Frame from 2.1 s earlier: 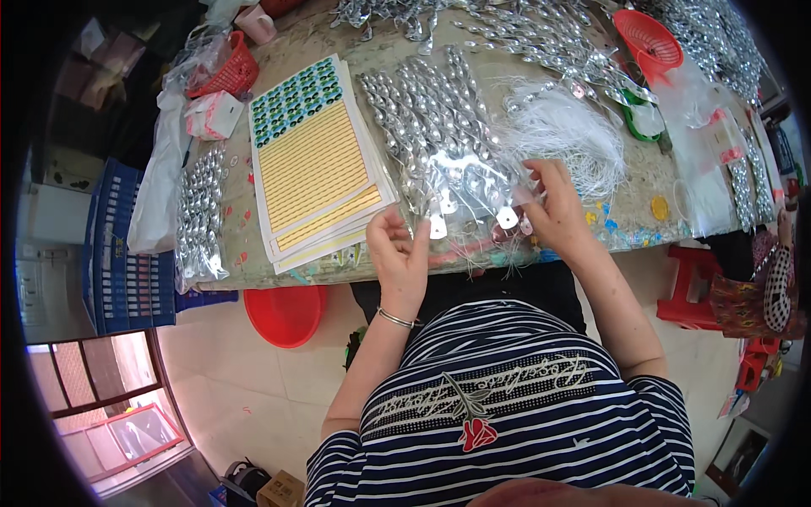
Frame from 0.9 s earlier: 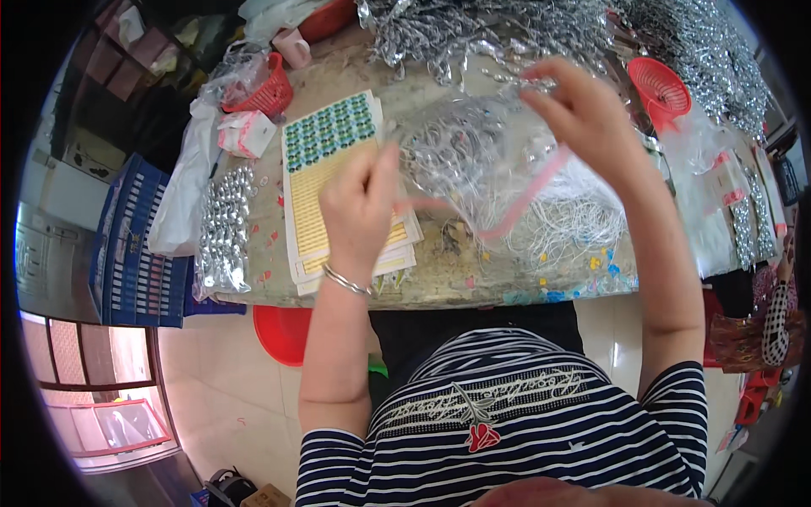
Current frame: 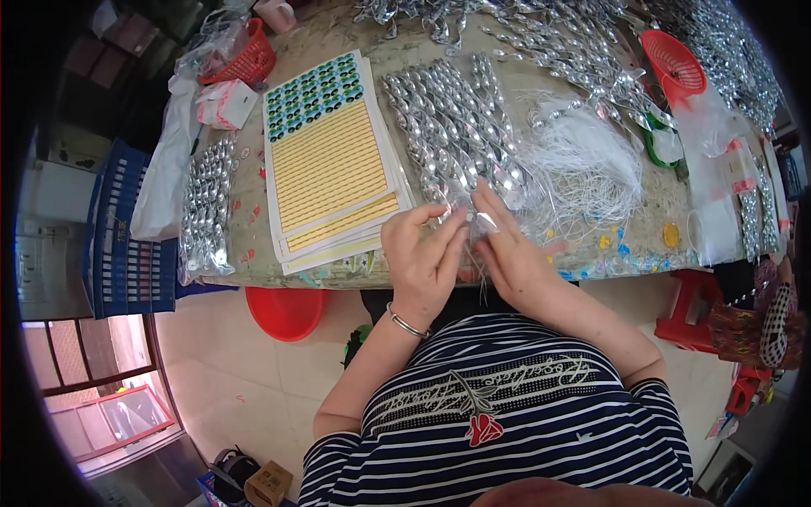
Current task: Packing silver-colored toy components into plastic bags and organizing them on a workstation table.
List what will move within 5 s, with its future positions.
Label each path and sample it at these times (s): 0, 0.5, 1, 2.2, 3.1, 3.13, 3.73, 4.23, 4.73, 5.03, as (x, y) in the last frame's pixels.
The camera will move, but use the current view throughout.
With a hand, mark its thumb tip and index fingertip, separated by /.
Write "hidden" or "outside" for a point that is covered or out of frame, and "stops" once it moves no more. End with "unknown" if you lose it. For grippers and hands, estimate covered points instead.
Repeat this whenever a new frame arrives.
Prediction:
clear plastic bag of silver spirals: (461, 146) (450, 139) (456, 141) (460, 146) (462, 163) (464, 162) (463, 153) (443, 65) (304, 63) (329, 148)
thin pink adhesive backing strip: hidden hidden hidden (478, 262) (488, 261) (492, 261) (499, 262) (450, 253) (401, 245) (374, 240)
left hand: (461, 235)/(461, 214) (469, 236)/(477, 218) (470, 236)/(477, 216) (455, 245)/(461, 225) (436, 264)/(409, 241) (437, 267)/(413, 247) (441, 235)/(443, 228) (355, 86)/(386, 93) (224, 109)/(252, 104) (307, 227)/(315, 220)
right hand: (487, 245)/(480, 197) (470, 201)/(475, 185) (486, 236)/(487, 224) (486, 233)/(478, 225) (542, 273)/(534, 249) (547, 268)/(543, 240) (546, 177)/(541, 161) (514, 9)/(494, 15) outside/(351, 3) (392, 147)/(380, 126)

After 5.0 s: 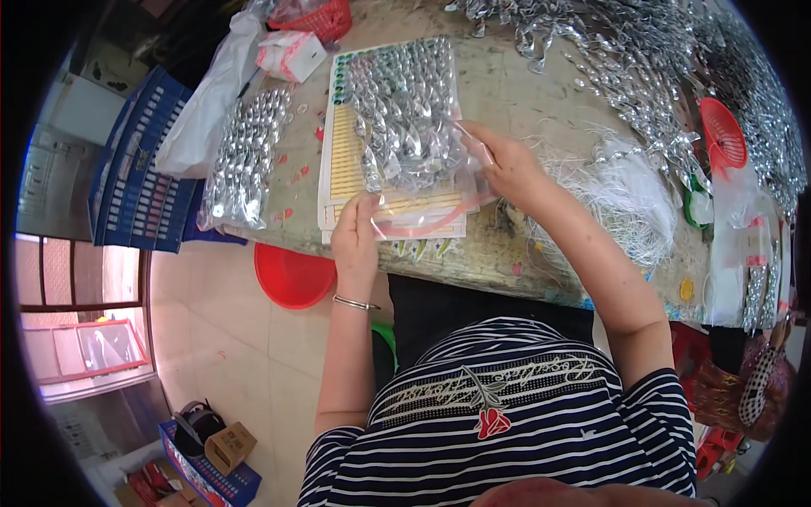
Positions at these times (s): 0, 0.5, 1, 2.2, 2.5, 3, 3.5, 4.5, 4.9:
clear plastic bag of silver spirals: (408, 127) (406, 134) (408, 131) (402, 133) (403, 130) (389, 131) (387, 131) (395, 123) (389, 124)
thin pink adhesive backing strip: (431, 229) (427, 232) (421, 235) (402, 238) (401, 238) (409, 235) (407, 242) hidden hidden
left hand: (364, 199)/(371, 195) (380, 230)/(380, 228) (369, 231)/(390, 240) (355, 227)/(383, 242) (353, 222)/(385, 241) (350, 220)/(380, 241) (342, 223)/(372, 245) (414, 207)/(411, 169) (418, 207)/(410, 170)
right hand: (473, 144)/(463, 121) (481, 224)/(467, 207) (436, 228)/(405, 206) (427, 239)/(397, 219) (414, 233)/(388, 210) (447, 195)/(428, 162) (438, 192)/(427, 157) (428, 211)/(431, 166) (420, 208)/(410, 160)

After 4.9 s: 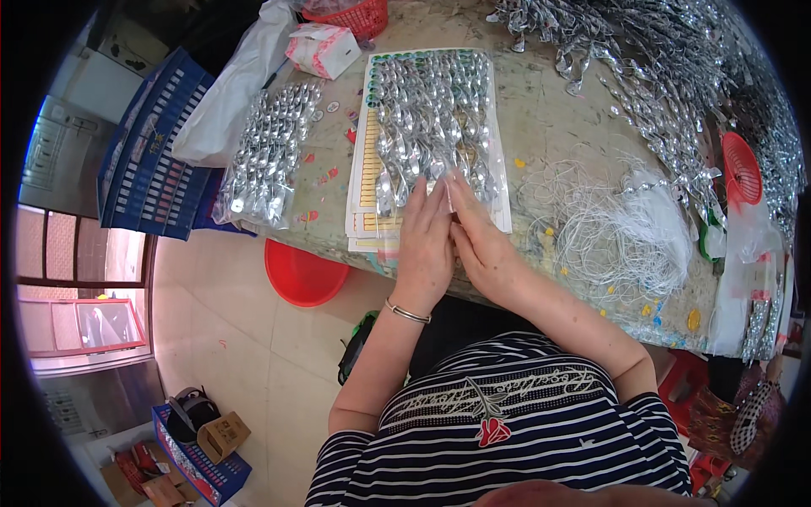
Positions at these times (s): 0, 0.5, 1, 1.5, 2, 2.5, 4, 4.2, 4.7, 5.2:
thin pink adhesive backing strip: hidden hidden hidden (450, 255) hidden hidden (432, 255) (436, 253) (417, 251) (383, 252)
left hand: (452, 224)/(448, 186) (422, 259)/(422, 241) (389, 229)/(366, 208) (385, 214)/(382, 207) (390, 219)/(388, 211) (384, 221)/(383, 210) (410, 216)/(396, 185) (405, 210)/(389, 181) (362, 231)/(375, 238) (374, 225)/(384, 236)
right hand: (456, 227)/(451, 177) (425, 231)/(420, 185) (423, 224)/(419, 188) (456, 273)/(435, 228) (403, 229)/(393, 180) (411, 243)/(393, 214) (436, 224)/(424, 193) (439, 216)/(428, 189) (437, 260)/(429, 245) (388, 255)/(378, 239)

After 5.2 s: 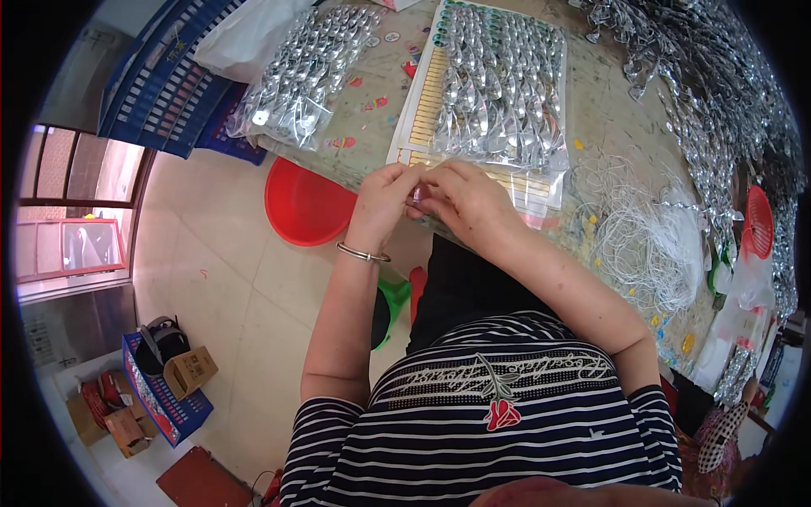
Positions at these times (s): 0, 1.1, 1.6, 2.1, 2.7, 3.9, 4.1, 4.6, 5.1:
thin pink adhesive backing strip: (424, 196) (578, 250) (653, 297) hidden hidden hidden hidden hidden hidden
left hand: (419, 165)/(425, 180) (412, 169)/(413, 192) (398, 172)/(404, 189) (399, 189)/(412, 171) (407, 191)/(417, 183) (402, 186)/(410, 175) (400, 186)/(404, 177) (402, 163)/(403, 171) (417, 151)/(405, 148)
right hand: (432, 201)/(426, 180) (628, 307)/(631, 308) (671, 319)/(680, 303) (563, 231)/(557, 209) (551, 225)/(547, 214) (549, 224)/(544, 215) (549, 220)/(550, 213) (562, 182)/(561, 188) (556, 179)/(569, 172)

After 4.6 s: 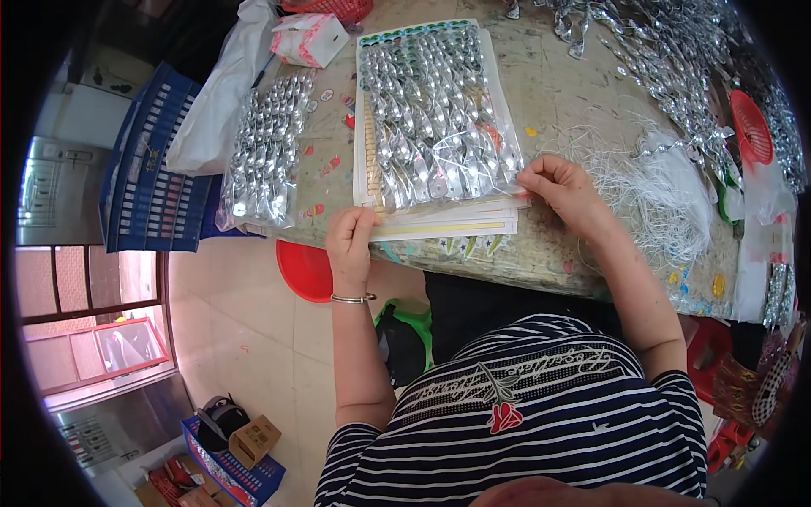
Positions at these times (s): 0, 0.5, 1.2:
left hand: (368, 214)/(373, 221) (379, 198)/(370, 198) (384, 185)/(382, 197)
right hand: (522, 179)/(524, 185) (519, 176)/(531, 163) (505, 148)/(506, 159)

